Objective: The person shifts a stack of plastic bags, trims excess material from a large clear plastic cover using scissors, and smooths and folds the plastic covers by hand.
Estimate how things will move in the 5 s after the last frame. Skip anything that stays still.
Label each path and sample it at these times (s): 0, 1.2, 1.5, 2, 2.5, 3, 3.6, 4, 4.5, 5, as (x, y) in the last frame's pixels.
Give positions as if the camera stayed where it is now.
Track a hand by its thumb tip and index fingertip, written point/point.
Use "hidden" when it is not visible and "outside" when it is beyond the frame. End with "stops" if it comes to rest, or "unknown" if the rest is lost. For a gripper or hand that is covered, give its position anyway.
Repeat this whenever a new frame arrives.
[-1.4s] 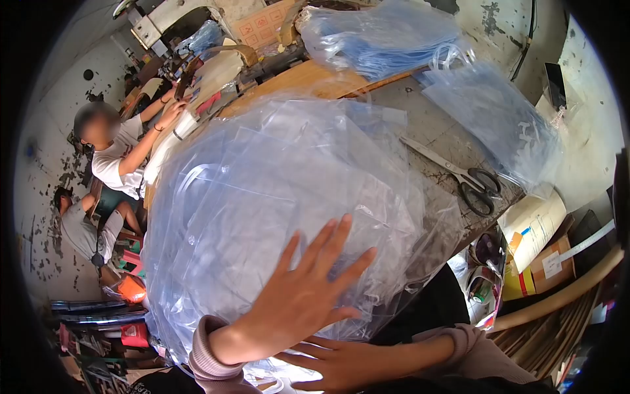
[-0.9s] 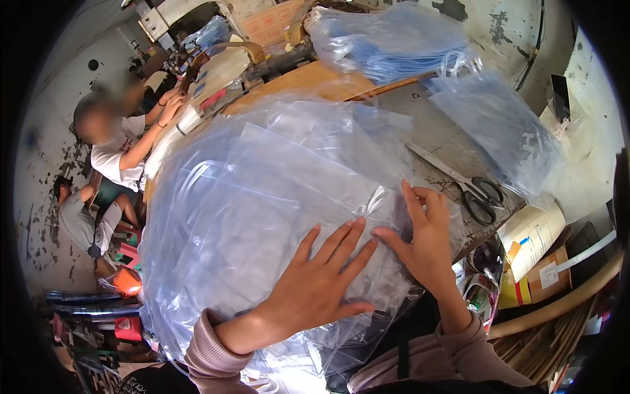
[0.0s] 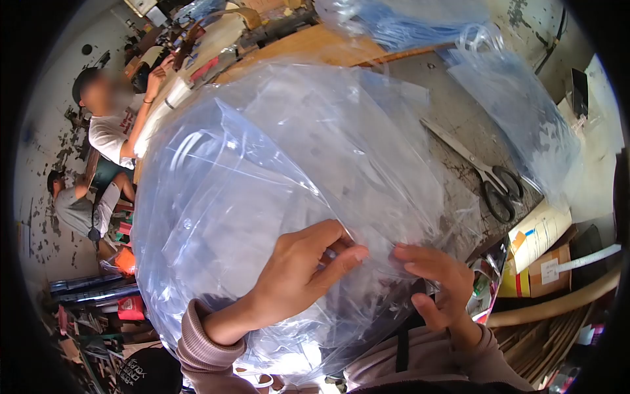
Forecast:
clear plastic bag: (271, 231) (282, 235) (286, 234) (288, 231) (291, 236) (290, 240) (294, 240) (297, 241) (303, 240) (305, 240)
left hand: (355, 250)/(352, 242) (372, 285)/(355, 263) (369, 271)/(362, 260) (350, 240)/(358, 262) (342, 235)/(347, 231) (335, 222)/(321, 203) (314, 216)/(302, 193) (310, 226)/(295, 208) (311, 226)/(301, 207) (314, 223)/(301, 204)
right hand: (406, 293)/(408, 268) (416, 273)/(404, 269) (429, 263)/(418, 260) (429, 265)/(411, 266) (427, 265)/(410, 267) (411, 289)/(398, 287) stops

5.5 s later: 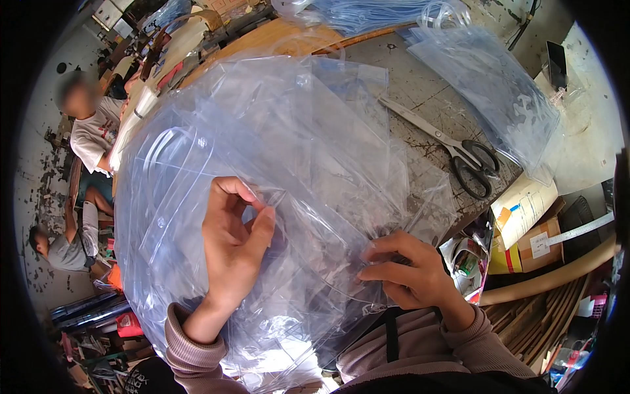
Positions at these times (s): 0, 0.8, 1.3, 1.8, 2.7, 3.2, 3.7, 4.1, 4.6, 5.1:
clear plastic bag: (264, 234) (264, 236) (265, 235) (264, 235) (265, 235) (359, 137) (487, 90) stops
stack of clear plastic bags: hidden hidden hidden hidden hidden hidden (294, 175) (294, 175) (288, 188) (272, 157)
left hand: (271, 219)/(253, 197) (270, 221)/(251, 202) (272, 218)/(252, 203) (273, 211)/(254, 193) (275, 219)/(258, 203) (354, 330)/(370, 316) (356, 314)/(370, 286) (237, 204)/(204, 164) (243, 276)/(251, 244) (345, 322)/(356, 302)
right hand: (381, 280)/(365, 272) (382, 279)/(367, 272) (381, 279)/(367, 272) (381, 278)/(367, 271) (368, 305)/(362, 276) (508, 217)/(486, 208) (587, 110)/(590, 102) (525, 182)/(518, 176) (517, 168)/(523, 154) (393, 281)/(391, 260)

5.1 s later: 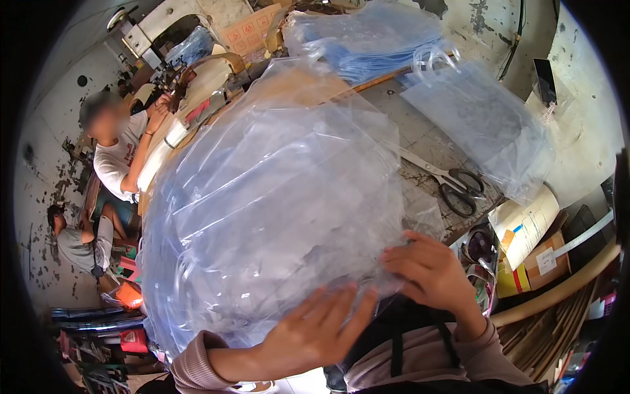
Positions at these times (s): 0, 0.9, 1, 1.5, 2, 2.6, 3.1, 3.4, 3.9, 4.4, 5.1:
stack of clear plastic bags: (295, 187) (314, 170) (315, 173) (312, 177) (315, 175) (318, 175) (301, 188) (311, 175) stops
clear plastic bag: hidden hidden hidden hidden hidden hidden (284, 233) (272, 227) (273, 224) (279, 218) (299, 213)
left hand: (352, 315)/(361, 296) (295, 240)/(308, 238) (301, 253)/(310, 264) (306, 249)/(315, 259) (314, 263)/(312, 266) (318, 287)/(307, 280) (323, 295)/(331, 254) (336, 275)/(339, 243) (335, 271)/(335, 240) (318, 253)/(328, 225) (318, 265)/(337, 247)
right hand: (393, 286)/(390, 266) (420, 227)/(390, 234) (428, 230)/(393, 234) (417, 224)/(403, 238) (414, 208)/(405, 234) (423, 254)/(397, 255) (358, 312)/(349, 292) (348, 169)/(350, 142) (350, 200)/(352, 192) (358, 220)/(361, 214) (382, 170)/(374, 164)

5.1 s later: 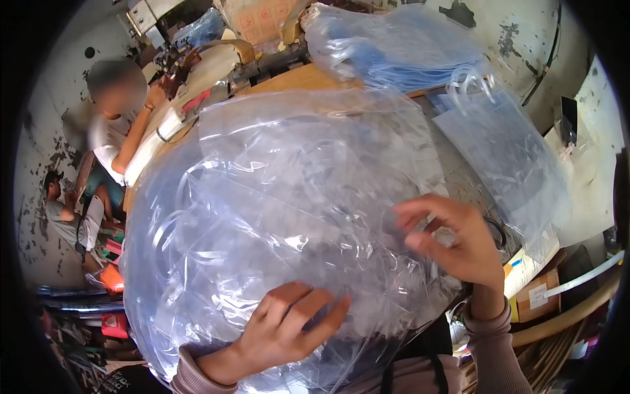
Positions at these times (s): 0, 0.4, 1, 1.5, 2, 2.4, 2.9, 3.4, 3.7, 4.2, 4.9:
clear plastic bag: (305, 261) (277, 270) (298, 294) (310, 285) (303, 292) (304, 292) (304, 292) (403, 229) (519, 165) (506, 170) (506, 170)
left hand: (320, 314)/(345, 303) (333, 336)/(360, 338) (402, 305)/(388, 295) (354, 272)/(349, 256) (379, 273)/(362, 271) (379, 271)/(364, 271) (383, 272)/(363, 270) (454, 293)/(481, 259) (413, 292)/(424, 241) (381, 282)/(383, 270) (360, 276)/(367, 267)
right hand: (414, 226)/(405, 216) (396, 323)/(387, 310) (414, 318)/(423, 299) (421, 308)/(423, 307) (412, 311)/(416, 309) (412, 306)/(415, 308) (412, 318)/(414, 311) (502, 297)/(535, 270) (609, 196)/(613, 183) (425, 322)/(438, 290) (418, 234)/(415, 241)

